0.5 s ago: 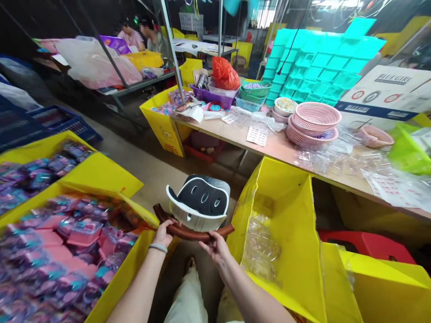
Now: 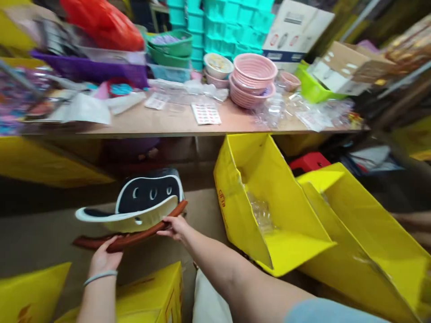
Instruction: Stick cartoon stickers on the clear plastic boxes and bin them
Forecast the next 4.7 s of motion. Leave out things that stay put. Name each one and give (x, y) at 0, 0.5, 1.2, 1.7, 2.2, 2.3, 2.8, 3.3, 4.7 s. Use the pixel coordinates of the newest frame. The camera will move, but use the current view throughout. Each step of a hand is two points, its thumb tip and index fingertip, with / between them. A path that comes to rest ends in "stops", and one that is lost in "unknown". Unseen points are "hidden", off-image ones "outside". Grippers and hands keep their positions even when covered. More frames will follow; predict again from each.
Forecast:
yellow carton of loose clear boxes: (264, 202) (264, 202) (255, 208) (227, 190) (252, 162) stops
yellow carton of stacked clear boxes: (364, 238) (364, 238) (364, 238) (364, 238) (364, 238) (362, 226) (358, 221) (338, 216) (357, 189)
red plastic stool: (310, 163) (310, 163) (310, 163) (310, 163) (310, 163) (310, 163) (310, 163) (312, 168) (271, 157)
left hand: (119, 238)/(117, 235) (214, 223)/(211, 228) (227, 186)/(222, 186) unknown
right hand: (162, 219)/(166, 215) (244, 226)/(239, 219) (298, 208)/(293, 206) (270, 213)/(272, 208) (368, 216)/(370, 210) (380, 191)/(377, 190) (337, 172)/(332, 177) (322, 187)/(316, 191) (375, 177)/(377, 182)

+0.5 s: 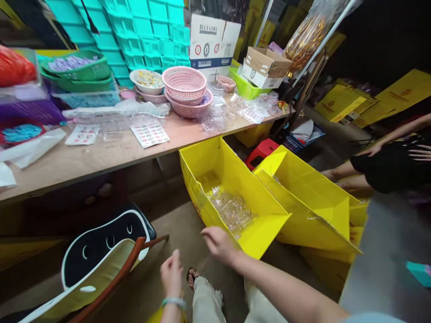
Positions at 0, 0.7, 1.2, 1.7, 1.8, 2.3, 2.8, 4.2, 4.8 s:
yellow carton of loose clear boxes: (228, 197) (225, 208) (192, 204) (211, 166) stops
yellow carton of stacked clear boxes: (306, 199) (306, 199) (306, 199) (306, 199) (304, 189) (302, 186) (292, 186) (296, 160) (300, 161)
red plastic stool: (263, 152) (263, 152) (263, 152) (263, 152) (263, 152) (263, 152) (266, 152) (231, 153) (239, 162)
left hand: (179, 248)/(178, 254) (189, 201)/(185, 202) unknown
right hand: (206, 239)/(201, 233) (257, 194)/(254, 194) (234, 210)/(236, 205) (304, 182)/(305, 176) (307, 159)/(305, 158) (280, 152)/(278, 157) (275, 166)/(273, 171) (304, 147)/(306, 150) (297, 137)/(299, 139)

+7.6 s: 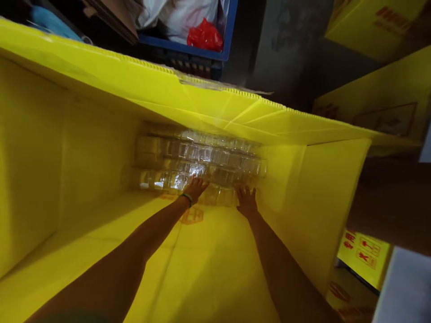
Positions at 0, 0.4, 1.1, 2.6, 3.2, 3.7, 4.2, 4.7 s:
left hand: (198, 198)/(209, 181) (191, 205)/(204, 179) unknown
right hand: (238, 206)/(236, 186) (250, 205)/(242, 183) unknown

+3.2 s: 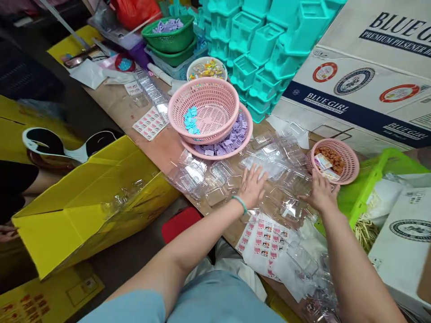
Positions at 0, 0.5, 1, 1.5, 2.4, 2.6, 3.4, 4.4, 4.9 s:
long nested stack of clear plastic boxes: (286, 178) (278, 175) stops
bunch of stickered clear plastic boxes: hidden hidden (287, 210) (289, 214) (288, 231) (281, 227) (246, 233) (151, 219) (91, 217)
left hand: (262, 189)/(267, 172) (232, 226)/(234, 214) (270, 214)/(272, 203) (284, 208)/(281, 210) (292, 225)/(289, 226) (285, 220)/(283, 221) (244, 219)/(251, 224) (134, 231)/(135, 218) unknown
right hand: (297, 188)/(316, 169) (258, 241)/(257, 230) (289, 226)/(303, 217) (294, 222)/(297, 220) (303, 233)/(291, 225) (302, 230)/(287, 226) (299, 243)/(310, 228) (156, 222)/(176, 196) (84, 207)/(101, 205)

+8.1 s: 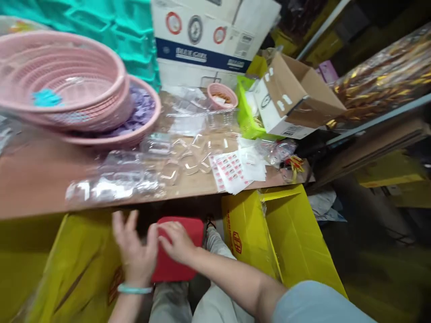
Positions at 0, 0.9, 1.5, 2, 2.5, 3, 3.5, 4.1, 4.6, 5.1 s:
bunch of stickered clear plastic boxes: (275, 153) (275, 150) (266, 148) (185, 212) outside outside hidden hidden hidden hidden
left hand: (179, 213)/(167, 196) (260, 142)/(257, 143) (253, 137)/(260, 141) (199, 218)/(192, 209) unknown
right hand: (160, 238)/(157, 227) (290, 151)/(296, 150) (279, 149)/(277, 143) (201, 242)/(197, 222) outside outside (224, 194)/(225, 185) (288, 174)/(299, 170) (301, 148)/(299, 145) (297, 152)/(292, 147)

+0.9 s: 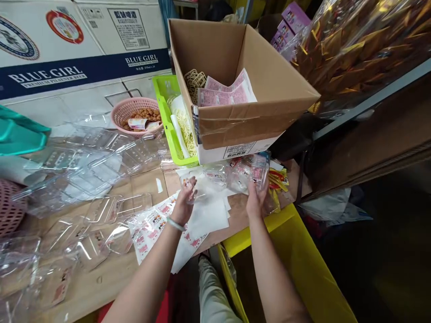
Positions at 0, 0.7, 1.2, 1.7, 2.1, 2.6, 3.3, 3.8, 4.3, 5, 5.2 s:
bunch of stickered clear plastic boxes: (232, 177) (213, 182) outside hidden hidden hidden hidden hidden hidden hidden hidden
bunch of stickered clear plastic boxes: hidden (245, 177) (245, 177) (245, 177) (245, 177) (245, 177) (241, 179) (248, 174) (243, 182) (116, 281) hidden
left hand: (191, 185)/(195, 182) (176, 181)/(192, 182) outside unknown
right hand: (249, 182)/(262, 172) (224, 190)/(226, 174) outside unknown

